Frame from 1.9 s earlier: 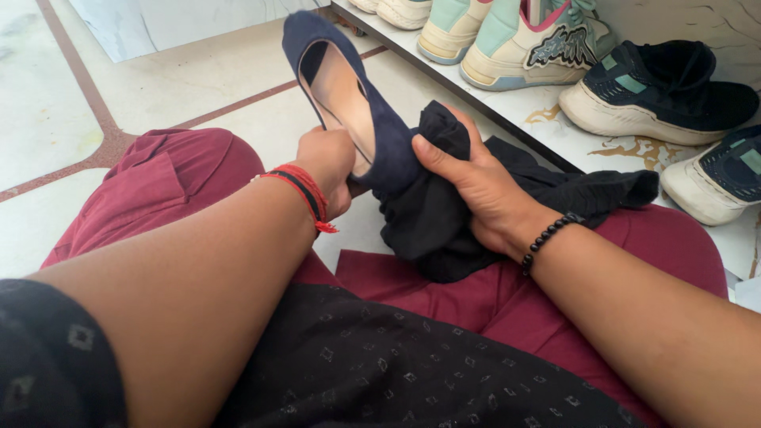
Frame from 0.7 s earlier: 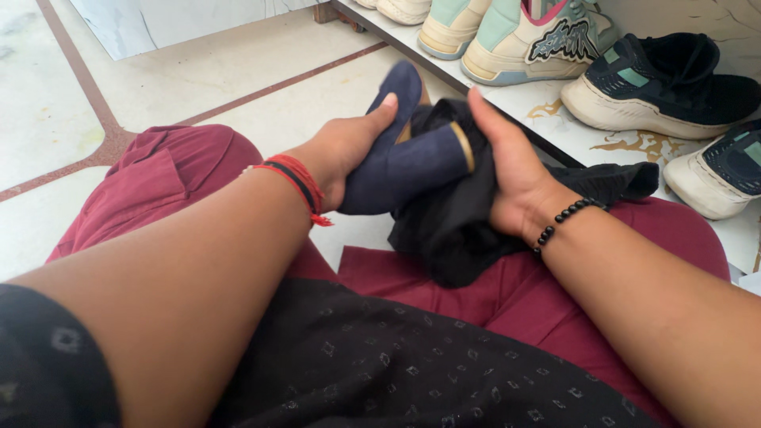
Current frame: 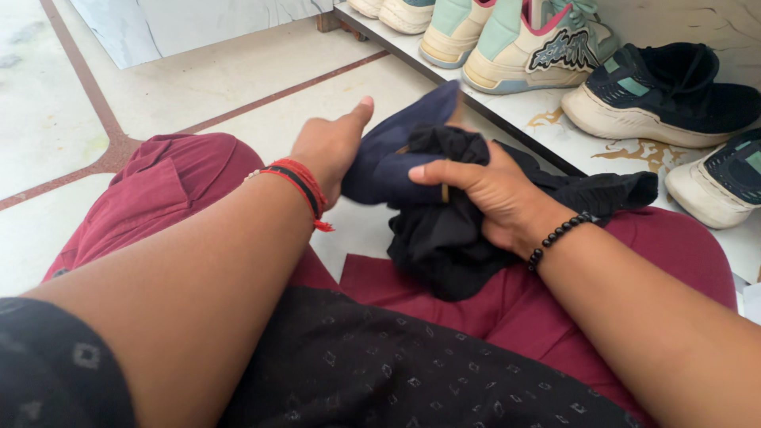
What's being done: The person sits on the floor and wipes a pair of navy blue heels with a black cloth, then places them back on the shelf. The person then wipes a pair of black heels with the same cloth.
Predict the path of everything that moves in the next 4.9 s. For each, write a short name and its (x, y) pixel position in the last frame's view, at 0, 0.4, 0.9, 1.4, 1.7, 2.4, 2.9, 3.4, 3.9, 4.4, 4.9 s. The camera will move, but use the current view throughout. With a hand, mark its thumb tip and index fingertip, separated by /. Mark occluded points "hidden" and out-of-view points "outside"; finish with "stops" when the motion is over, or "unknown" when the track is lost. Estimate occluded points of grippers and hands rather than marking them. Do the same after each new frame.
navy blue block-heel shoe: (398, 145) (400, 145) (408, 140) (412, 143) (399, 146) (386, 168) (412, 172) (372, 192) (392, 185) (398, 181) (439, 137)
black cloth: (452, 226) (451, 226) (455, 227) (468, 214) (452, 219) (449, 224) (474, 208) (443, 226) (451, 221) (457, 217) (438, 243)
left hand: (373, 98)/(360, 136) (396, 140)/(336, 133) (403, 147)/(338, 125) (403, 155)/(341, 124) (392, 170)/(346, 131) (371, 148)/(359, 122) (378, 146)/(366, 199) (386, 183)/(371, 190) (386, 155)/(373, 167) (368, 122)/(384, 161) (361, 146)/(394, 164)
right hand: (421, 174)/(417, 144) (423, 153)/(418, 147) (447, 160)/(444, 118) (498, 173)/(497, 132) (466, 165)/(477, 126) (448, 189)/(424, 166) (510, 151)/(516, 124) (445, 185)/(414, 174) (456, 178)/(426, 155) (468, 154)/(457, 128) (402, 203)/(380, 171)

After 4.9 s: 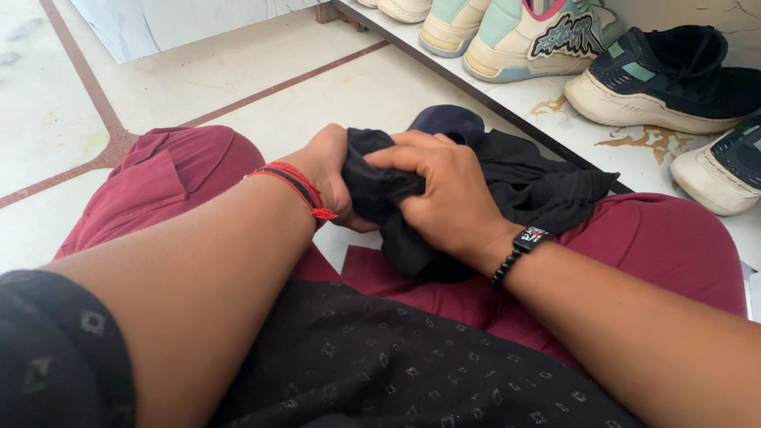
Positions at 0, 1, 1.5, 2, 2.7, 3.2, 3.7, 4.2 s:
navy blue block-heel shoe: (434, 125) (401, 149) (378, 156) (407, 137) (401, 154) (369, 172) (400, 181) (367, 180)
black cloth: (434, 232) (451, 205) (438, 210) (474, 200) (461, 193) (436, 215) (464, 209) (439, 205)
left hand: (356, 136)/(389, 154) (384, 118)/(385, 141) (392, 159)/(367, 130) (388, 137)/(388, 116) (346, 187)/(373, 138) (381, 134)/(381, 148) (364, 156)/(349, 186) (360, 146)/(355, 181)
right hand: (396, 192)/(374, 160) (454, 164)/(458, 144) (408, 156)/(409, 125) (500, 139)/(525, 131) (490, 127)/(515, 125) (401, 172)/(393, 156) (481, 145)/(497, 142) (438, 155)/(415, 158)

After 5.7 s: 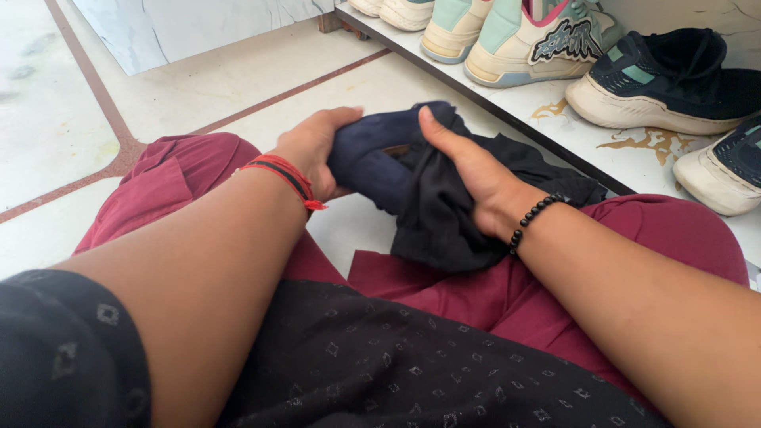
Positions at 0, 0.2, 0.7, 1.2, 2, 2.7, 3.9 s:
navy blue block-heel shoe: (380, 145) (362, 153) (365, 141) (373, 139) (408, 128) (381, 176) (382, 179)
black cloth: (446, 208) (445, 213) (456, 185) (439, 201) (456, 198) (462, 201) (457, 206)
left hand: (358, 111)/(349, 129) (338, 115)/(332, 133) (332, 123)/(363, 152) (318, 78)/(319, 100) (424, 167)/(400, 129) (370, 187)/(362, 147) (345, 208)/(359, 163)
right hand: (424, 116)/(389, 150) (414, 153)/(399, 164) (456, 117)/(438, 120) (425, 129)/(409, 133) (451, 128)/(447, 124) (477, 128)/(513, 127) (469, 158)/(464, 140)

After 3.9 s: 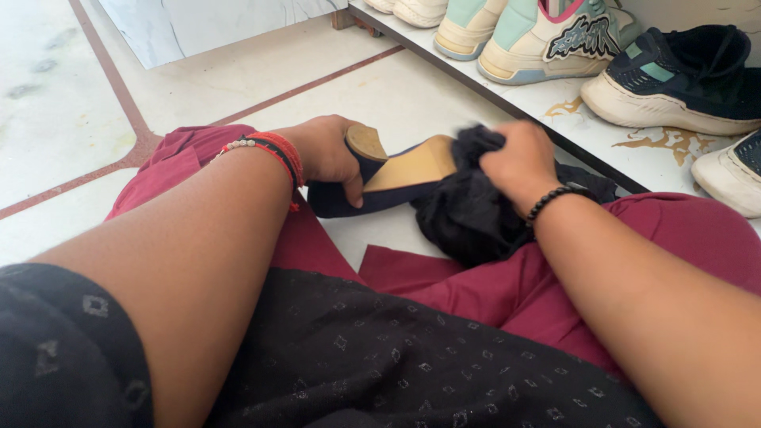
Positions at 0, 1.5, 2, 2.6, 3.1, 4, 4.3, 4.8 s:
navy blue block-heel shoe: (395, 176) (398, 171) (417, 166) (393, 186) (385, 192) (379, 223) (379, 211) (384, 210)
black cloth: (470, 204) (464, 223) (469, 214) (463, 209) (457, 213) (454, 213) (452, 221) (453, 202)
left hand: (358, 203)/(373, 159) (359, 210)/(381, 167) (364, 207)/(390, 163) (404, 141)/(384, 178) (389, 154)/(379, 164) (411, 174)/(407, 156) (390, 175)/(393, 161) (388, 180)/(359, 199)
right hand: (484, 156)/(479, 138) (422, 189)/(433, 135) (461, 173)/(486, 128) (474, 148)/(467, 111) (444, 179)/(445, 173) (443, 153)/(431, 103) (439, 182)/(429, 179) (454, 163)/(448, 140)

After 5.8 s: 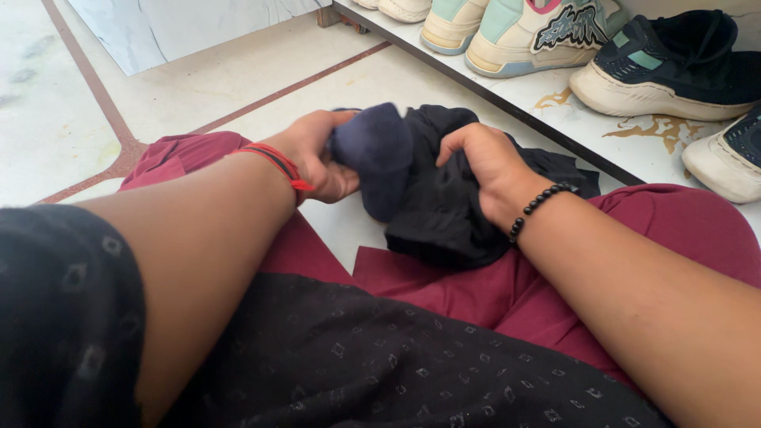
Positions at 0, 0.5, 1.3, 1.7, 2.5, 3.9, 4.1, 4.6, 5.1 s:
navy blue block-heel shoe: (378, 155) (314, 117) (350, 131) (377, 158) (386, 144) (402, 127) (397, 128) (396, 153) (393, 138)
black cloth: (446, 200) (430, 209) (436, 222) (444, 206) (443, 203) (447, 164) (448, 146) (444, 203) (456, 178)
left hand: (353, 119)/(375, 133) (320, 101)/(326, 115) (358, 144)/(335, 146) (390, 135)/(362, 152) (360, 118)/(357, 162) (372, 100)/(367, 131) (370, 102)/(367, 140) (389, 125)/(382, 147) (364, 106)/(361, 120)
right hand: (443, 155)/(440, 146) (401, 176)/(389, 178) (409, 186)/(405, 187) (428, 170)/(422, 174) (430, 160)/(416, 167) (466, 113)/(458, 64) (463, 91)/(440, 44) (467, 161)/(434, 129) (476, 110)/(450, 76)

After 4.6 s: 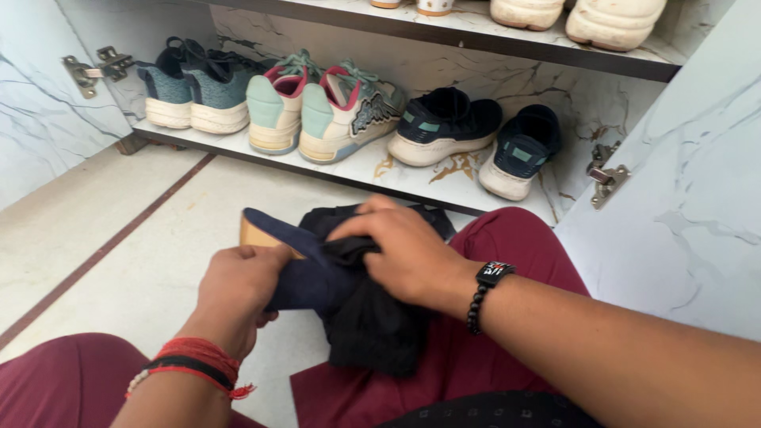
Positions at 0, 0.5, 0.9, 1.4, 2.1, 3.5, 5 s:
navy blue block-heel shoe: (304, 267) (296, 256) (300, 272) (314, 264) (314, 245) (299, 247) (295, 269)
black cloth: (371, 303) (372, 278) (372, 304) (387, 290) (362, 308) (382, 261) (371, 294)
left hand: (289, 247)/(288, 267) (258, 240)/(257, 250) (280, 245)/(274, 243) (292, 246)/(290, 248) (307, 236)/(285, 274) (272, 211)/(268, 216) (276, 234)/(265, 239)
right hand: (375, 260)/(336, 242) (365, 218)/(332, 196) (311, 256)/(274, 226) (364, 233)/(340, 207) (313, 251)/(318, 247) (376, 186)/(325, 160) (364, 245)/(361, 198)

